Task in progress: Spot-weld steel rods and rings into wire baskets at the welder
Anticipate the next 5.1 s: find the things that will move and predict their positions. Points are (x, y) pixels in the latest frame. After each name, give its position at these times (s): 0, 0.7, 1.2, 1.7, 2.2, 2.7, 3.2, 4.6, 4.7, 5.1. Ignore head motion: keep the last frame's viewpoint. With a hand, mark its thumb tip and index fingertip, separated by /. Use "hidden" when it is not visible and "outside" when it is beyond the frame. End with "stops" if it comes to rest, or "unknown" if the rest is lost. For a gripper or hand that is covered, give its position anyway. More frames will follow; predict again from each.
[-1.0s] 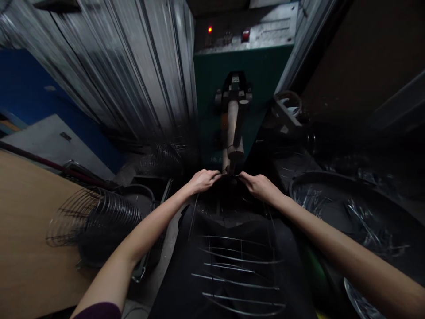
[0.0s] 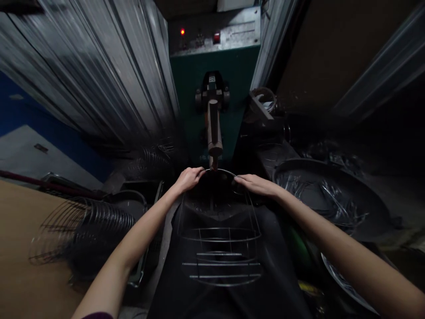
round wire basket: (219, 232) (212, 215) (219, 196) (202, 188) (200, 189) (199, 189) (199, 188) (196, 198) (198, 194) (215, 203)
short steel wire piece: hidden hidden hidden (266, 206) (220, 179) (216, 175) (216, 174) hidden hidden hidden
left hand: (206, 171)/(205, 176) (183, 215)/(187, 216) (186, 192)/(195, 193) (181, 187)/(186, 187) (176, 192)/(181, 188) (176, 190)/(181, 187) (176, 187)/(181, 185) (182, 199)/(187, 198) (194, 212)/(198, 212) (177, 201)/(188, 203)
right hand: (232, 176)/(232, 184) (276, 203)/(266, 193) (347, 259)/(348, 259) (268, 206)/(268, 205) (220, 180)/(224, 181) (216, 178)/(221, 178) (216, 176)/(220, 177) (202, 197)/(202, 192) (206, 188)/(206, 188) (218, 217)/(215, 219)

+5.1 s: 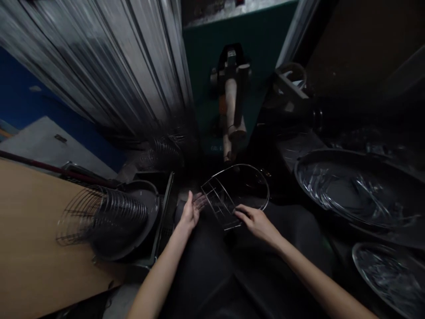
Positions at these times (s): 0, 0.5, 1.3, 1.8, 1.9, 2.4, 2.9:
round wire basket: (231, 197) (222, 194) (215, 186) (212, 181) stops
short steel wire piece: hidden hidden (313, 236) (248, 177) (242, 169) (233, 166) (233, 165)
left hand: (189, 193)/(201, 195) (200, 185)/(203, 196) (196, 180)/(198, 189) (189, 180)/(193, 188) (188, 180)/(192, 187) (187, 174)/(191, 184) (187, 170)/(191, 180)
right hand: (235, 212)/(232, 213) (377, 267)/(391, 277) (317, 240)/(316, 237) (250, 176)/(250, 180) (242, 170)/(242, 173) (233, 168)/(237, 169) (232, 165)/(237, 166)

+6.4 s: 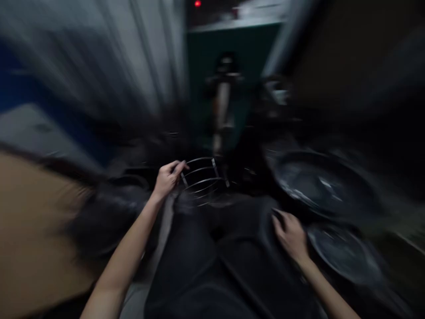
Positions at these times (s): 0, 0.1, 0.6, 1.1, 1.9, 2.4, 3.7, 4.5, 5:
round wire basket: (203, 182) (226, 194) (240, 197) (234, 196) (234, 199) (227, 178) (224, 166) (224, 172) (224, 172)
curved steel rod: hidden hidden (293, 180) (300, 165) (231, 164) (228, 148) (223, 147) hidden hidden
left hand: (183, 164)/(186, 171) (220, 175)/(218, 181) (227, 184)/(229, 181) (287, 191)/(289, 186) (222, 203)/(218, 181) (217, 181)/(218, 168) (213, 168)/(210, 148) (201, 185)/(189, 171) (223, 209)/(223, 198)
right hand: (257, 205)/(257, 199) (289, 212)/(286, 206) (293, 189)/(294, 187) (312, 142)/(314, 153) (227, 169)/(231, 171) (224, 149)/(229, 152) (220, 142)/(227, 144) unknown

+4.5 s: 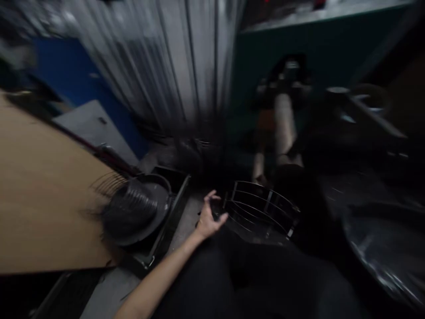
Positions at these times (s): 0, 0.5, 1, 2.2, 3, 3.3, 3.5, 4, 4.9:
round wire basket: (262, 211) (262, 211) (262, 211) (257, 206) (252, 200) (251, 200) (250, 199) (279, 238) (260, 277)
curved steel rod: hidden hidden outside (285, 178) (271, 179) (271, 180) (272, 181) (317, 200) hidden
left hand: (225, 214)/(214, 192) (250, 258)/(252, 241) outside (241, 197)/(234, 173) (236, 189)/(232, 165) (235, 187)/(232, 163) (237, 187)/(235, 162) (254, 245)/(272, 237) (260, 247)/(264, 232)

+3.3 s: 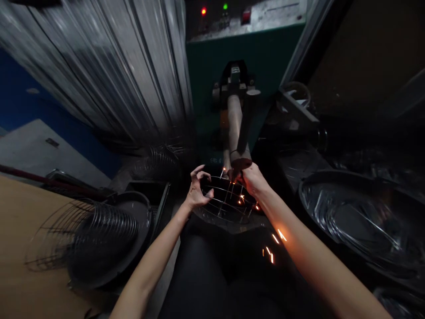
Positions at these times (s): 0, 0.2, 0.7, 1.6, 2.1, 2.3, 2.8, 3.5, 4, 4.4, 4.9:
round wire basket: (228, 199) (228, 198) (258, 231) (246, 277) (247, 270) (248, 273) (244, 272) (242, 275) (243, 271) (242, 243) (235, 205)
curved steel rod: (240, 177) (242, 178) (278, 188) hidden hidden hidden hidden hidden hidden hidden hidden
left hand: (211, 191)/(203, 167) (212, 190)/(205, 166) (236, 245)/(248, 233) (234, 249)/(238, 231) (263, 237)/(264, 235) (278, 244)/(278, 245) (260, 220)/(263, 225) (269, 219)/(272, 230) (230, 282)/(235, 258) (234, 251)/(232, 230) (229, 213)/(220, 193)
right hand: (234, 160)/(236, 164) (236, 157)/(238, 157) (265, 206)/(270, 195) (256, 217)/(248, 216) (245, 208)/(244, 210) (253, 209)/(251, 209) (231, 281)/(224, 271) (253, 299)/(245, 295) (242, 249)/(246, 247) (238, 215)/(244, 214) (236, 179)/(244, 179)

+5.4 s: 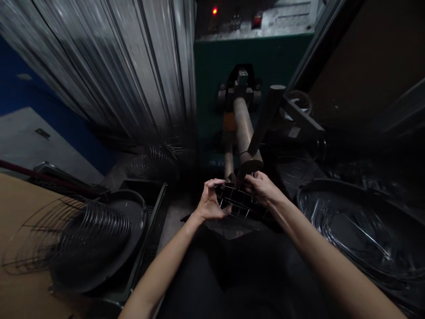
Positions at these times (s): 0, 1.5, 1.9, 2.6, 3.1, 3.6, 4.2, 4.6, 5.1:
round wire basket: (240, 202) (238, 201) (235, 199) (242, 216) (293, 251) outside outside outside outside
left hand: (230, 206)/(222, 183) (224, 201)/(214, 175) (221, 196)/(212, 172) (226, 234)/(229, 202) (252, 234)/(250, 240) (249, 272)/(231, 290) (228, 252)/(243, 238) (239, 268)/(239, 257) (244, 272)/(245, 261)
right hand: (239, 174)/(246, 174) (238, 169)/(247, 171) (235, 167)/(242, 169) (261, 172)/(263, 180) (324, 256)/(313, 228) outside/(334, 318) (303, 297)/(289, 269) (291, 292)/(278, 277) (306, 311)/(296, 298)

